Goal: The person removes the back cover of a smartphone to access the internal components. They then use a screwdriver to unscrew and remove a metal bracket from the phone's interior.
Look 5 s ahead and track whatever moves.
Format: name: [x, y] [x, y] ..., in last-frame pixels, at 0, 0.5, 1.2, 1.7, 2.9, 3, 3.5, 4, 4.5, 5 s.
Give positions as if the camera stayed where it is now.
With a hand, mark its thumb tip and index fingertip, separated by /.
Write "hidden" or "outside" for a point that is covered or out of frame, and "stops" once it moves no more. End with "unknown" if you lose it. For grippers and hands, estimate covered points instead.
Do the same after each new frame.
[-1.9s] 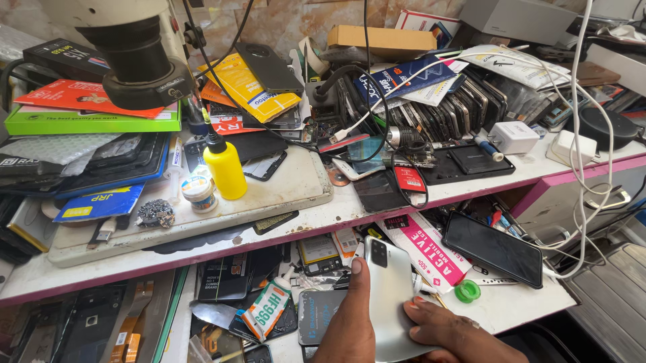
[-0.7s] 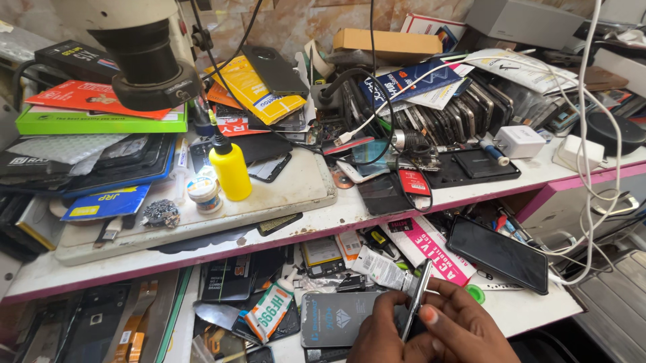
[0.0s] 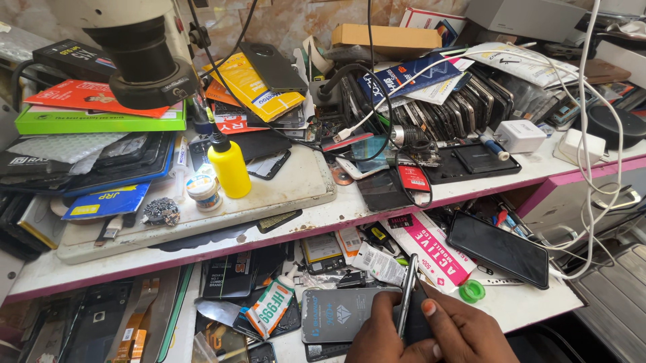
smartphone body: [407, 297] [405, 297] [412, 297] [429, 318] [410, 298] [409, 299] [407, 296] [406, 293] [394, 296] [396, 307]
phone back cover: [417, 308] [420, 309] [421, 304] [438, 324] [432, 318] [433, 319] [440, 318] [445, 315] [448, 312] [458, 311]
left hand: [440, 343]/[396, 295] [417, 333]/[397, 297] [420, 336]/[395, 291] [434, 353]/[411, 295] [420, 341]/[406, 291] [422, 338]/[408, 290] [418, 330]/[406, 288] [416, 327]/[411, 301] [411, 306]/[417, 291] [404, 314]/[417, 292]
right hand: [428, 305]/[421, 283] [430, 304]/[422, 286] [427, 305]/[423, 290] [453, 286]/[429, 282] [427, 311]/[426, 279] [428, 306]/[424, 278] [438, 304]/[430, 270] [445, 301]/[435, 269] [455, 292]/[439, 273] [467, 289]/[449, 271]

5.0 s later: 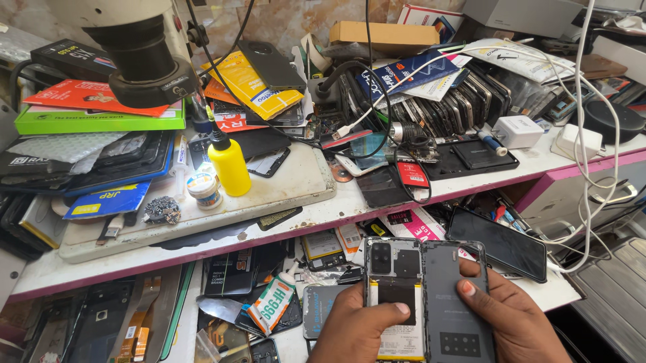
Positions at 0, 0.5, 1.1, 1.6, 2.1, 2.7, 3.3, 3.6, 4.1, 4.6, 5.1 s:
smartphone body: [395, 300] [403, 303] [342, 281] [349, 282] [349, 283] [350, 282] [344, 282] [346, 284] [346, 286] [346, 286] [352, 285]
phone back cover: [456, 305] [434, 309] [486, 293] [533, 336] [512, 307] [501, 294] [516, 292] stops
left hand: [402, 308]/[415, 286] [396, 269]/[414, 270] [317, 239]/[339, 247] [328, 242]/[344, 243] [329, 242]/[347, 248] [332, 244]/[346, 246] [340, 263]/[344, 249] [343, 266]/[346, 252] [342, 265]/[342, 255] [344, 268]/[344, 253] [350, 273]/[347, 255]
right hand: [465, 282]/[447, 265] [444, 294]/[417, 272] [500, 266]/[487, 261] [530, 309]/[534, 298] [524, 318]/[552, 297] [508, 301]/[531, 285] [442, 309]/[452, 310] [446, 299]/[454, 291] [437, 296]/[447, 282] [433, 289]/[436, 250] [458, 204]/[468, 208]

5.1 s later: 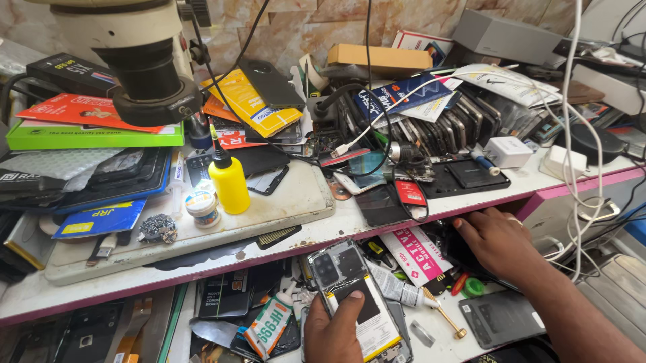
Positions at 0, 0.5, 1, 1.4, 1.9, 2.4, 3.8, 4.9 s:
smartphone body: [358, 306] [356, 301] [355, 302] [353, 302] [355, 308] [352, 311] [423, 347] [415, 350]
silver precision screwdriver with red cap: hidden hidden hidden hidden hidden [491, 248] [477, 341] [448, 340]
left hand: [357, 294]/[352, 275] [354, 292]/[350, 274] [354, 291]/[352, 275] [352, 289]/[349, 273] [352, 287]/[351, 275] [350, 296]/[348, 278] [377, 284]/[414, 287] [376, 296]/[402, 296]
right hand: [458, 224]/[467, 228] [432, 227]/[462, 239] [436, 225]/[465, 235] [443, 219]/[460, 222] [446, 217]/[462, 229] [525, 270]/[509, 263] [459, 347]/[511, 312] [437, 344]/[465, 318]

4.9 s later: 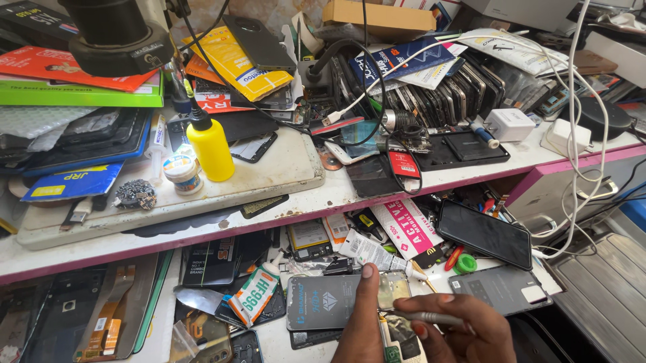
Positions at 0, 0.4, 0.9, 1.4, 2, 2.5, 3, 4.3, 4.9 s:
silver precision screwdriver with red cap: [432, 318] [452, 304] [451, 314] [456, 303] [447, 298] stops
left hand: [359, 271]/[388, 270] [376, 275]/[390, 277] [367, 264]/[387, 264] [376, 270]/[396, 276] [373, 272]/[400, 291] [373, 274]/[388, 281] [369, 273]/[391, 285] [364, 270]/[394, 276] [354, 267]/[387, 266]
right hand: [421, 321]/[453, 295] [421, 309]/[469, 274] [435, 316]/[468, 292] [441, 304]/[475, 280] [444, 305]/[463, 265] [444, 308]/[466, 258] [444, 310]/[470, 259] [431, 305]/[420, 270] [432, 306]/[493, 258]

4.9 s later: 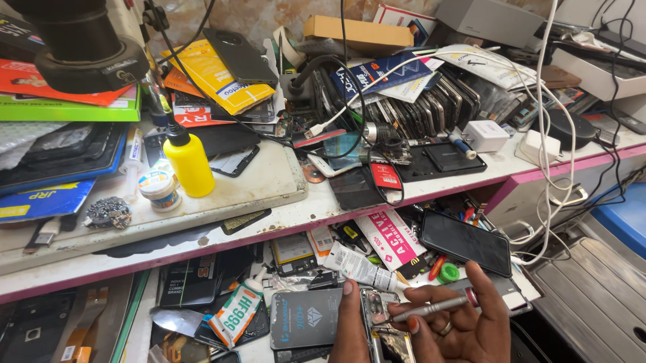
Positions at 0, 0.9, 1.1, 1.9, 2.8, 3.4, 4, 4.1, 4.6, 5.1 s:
smartphone body: [388, 335] [367, 334] [366, 334] [374, 335] [381, 338] stops
silver precision screwdriver with red cap: [432, 308] [445, 284] [442, 279] [439, 288] [418, 302] [419, 305] [426, 305] stops
left hand: [343, 281]/[375, 279] [329, 279]/[355, 289] [332, 281]/[355, 289] [334, 286]/[371, 289] [342, 292]/[363, 294] [347, 285]/[389, 293] [345, 287]/[381, 300] [347, 285]/[384, 299] [347, 283]/[384, 297] [346, 282]/[391, 293]
right hand: [420, 320]/[477, 269] [418, 299]/[442, 254] [412, 301]/[450, 247] [425, 301]/[477, 250] [403, 317]/[431, 284] [417, 316]/[434, 277] [424, 314]/[445, 274] [415, 311]/[444, 274] [424, 313]/[445, 267] [426, 316]/[463, 255]

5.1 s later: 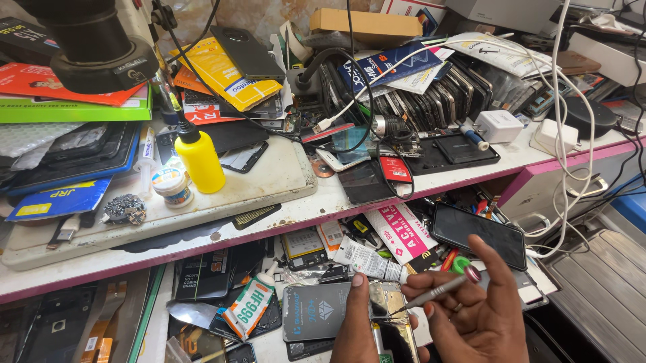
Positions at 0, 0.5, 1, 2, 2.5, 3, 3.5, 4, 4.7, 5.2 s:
smartphone body: [392, 329] [382, 325] [379, 324] [384, 324] [382, 323] [374, 320] [384, 327] stops
silver precision screwdriver with red cap: [436, 291] [446, 275] [423, 272] [442, 277] [436, 279] [432, 283] [439, 284] [439, 284] [437, 281] [434, 279]
left hand: [355, 273]/[401, 284] [342, 270]/[380, 282] [340, 265]/[370, 276] [342, 269]/[389, 281] [341, 269]/[386, 276] [332, 266]/[379, 282] [346, 273]/[388, 283] stops
right hand: [436, 306]/[475, 245] [436, 286]/[433, 260] [403, 300]/[423, 231] [432, 288]/[493, 233] [421, 291]/[460, 238] [429, 293]/[457, 258] [427, 290]/[454, 250] [428, 291]/[456, 246] [430, 289]/[461, 237] [430, 289]/[473, 231]

